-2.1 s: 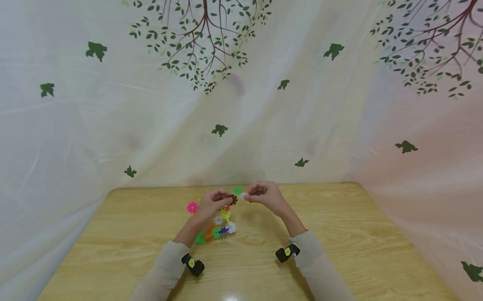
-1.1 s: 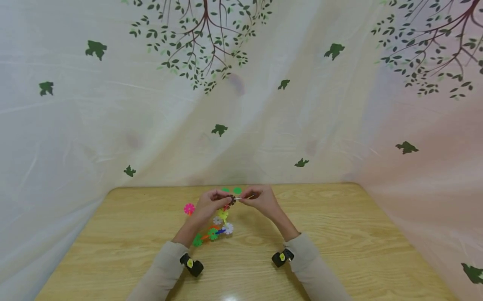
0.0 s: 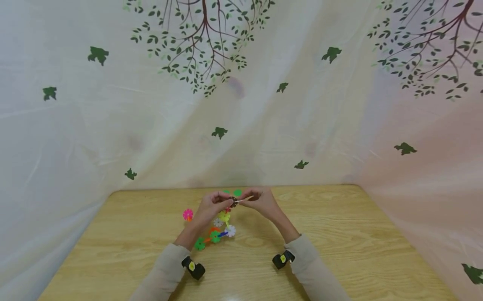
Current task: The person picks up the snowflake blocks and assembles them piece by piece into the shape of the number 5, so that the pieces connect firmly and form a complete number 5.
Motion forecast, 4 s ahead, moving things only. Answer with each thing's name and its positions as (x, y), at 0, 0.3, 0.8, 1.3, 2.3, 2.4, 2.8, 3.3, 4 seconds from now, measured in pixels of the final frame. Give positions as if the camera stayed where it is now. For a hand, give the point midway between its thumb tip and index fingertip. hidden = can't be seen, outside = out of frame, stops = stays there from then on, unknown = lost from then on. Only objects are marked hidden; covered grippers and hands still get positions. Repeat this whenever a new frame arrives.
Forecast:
blue snowflake block: hidden hidden (257, 195) (257, 195) (258, 200) (259, 200) (259, 205) (253, 198) (246, 196)
right hand: (239, 200) (245, 193) (259, 190) (259, 194) (259, 201) (259, 201) (261, 203) (254, 196) (246, 193)

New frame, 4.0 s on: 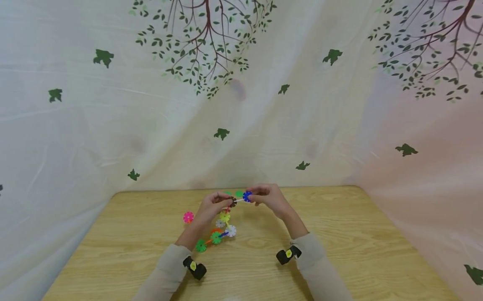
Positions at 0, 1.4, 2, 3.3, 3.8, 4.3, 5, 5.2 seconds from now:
multicolored snowflake block chain: (231, 232) (232, 230) (229, 230) (231, 227) (230, 229) (228, 227) (217, 222) (214, 220)
white snowflake block: (239, 200) (237, 198) (238, 200) (235, 196) (235, 197) (233, 195) (223, 192) (218, 189)
blue snowflake block: (248, 196) (245, 196) (245, 199) (242, 195) (240, 195) (238, 193) (228, 190) (222, 187)
left hand: (232, 199) (236, 199) (237, 199) (235, 195) (236, 196) (233, 194) (223, 191) (218, 189)
right hand: (248, 194) (246, 195) (247, 197) (244, 193) (242, 194) (246, 192) (235, 217) (230, 227)

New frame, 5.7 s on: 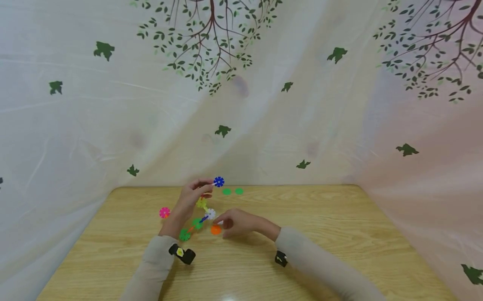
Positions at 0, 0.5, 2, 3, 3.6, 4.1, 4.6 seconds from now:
multicolored snowflake block chain: (211, 214) (210, 215) (224, 224) (225, 226) stops
blue snowflake block: (219, 181) (218, 182) (229, 189) (227, 191) stops
orange snowflake block: (217, 230) (223, 235) (242, 194) (236, 192) stops
left hand: (214, 184) (214, 183) (226, 188) stops
right hand: (219, 231) (223, 235) (243, 192) (239, 193) stops

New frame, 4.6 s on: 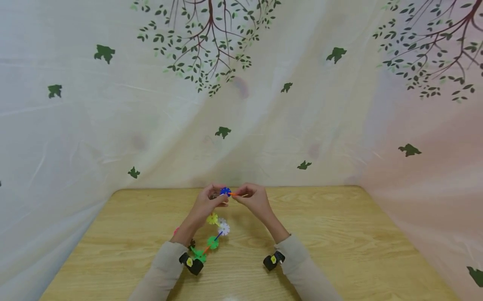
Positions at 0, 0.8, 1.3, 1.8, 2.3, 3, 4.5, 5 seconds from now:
multicolored snowflake block chain: (224, 229) (215, 227) (214, 225) (213, 226) (213, 227) (213, 228) (231, 230) (231, 231)
white snowflake block: (220, 222) (220, 222) (220, 222) (220, 222) (221, 222) (228, 226) (246, 205) (243, 195)
right hand: (235, 196) (236, 197) (235, 216) (228, 222) (222, 222) (228, 226) (246, 203) (245, 193)

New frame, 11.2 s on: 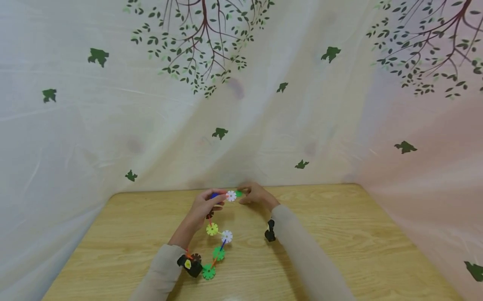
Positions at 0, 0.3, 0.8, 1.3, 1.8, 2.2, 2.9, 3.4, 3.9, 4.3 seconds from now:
multicolored snowflake block chain: (227, 237) (227, 237) (227, 238) (230, 238) (234, 237) (234, 237) (235, 237) (236, 237) stops
green snowflake block: (239, 194) (240, 198) (243, 201) (244, 207) (244, 207) (243, 197) (235, 196) (233, 196) stops
right hand: (240, 196) (240, 199) (243, 201) (245, 205) (245, 205) (243, 196) (237, 195) (235, 196) stops

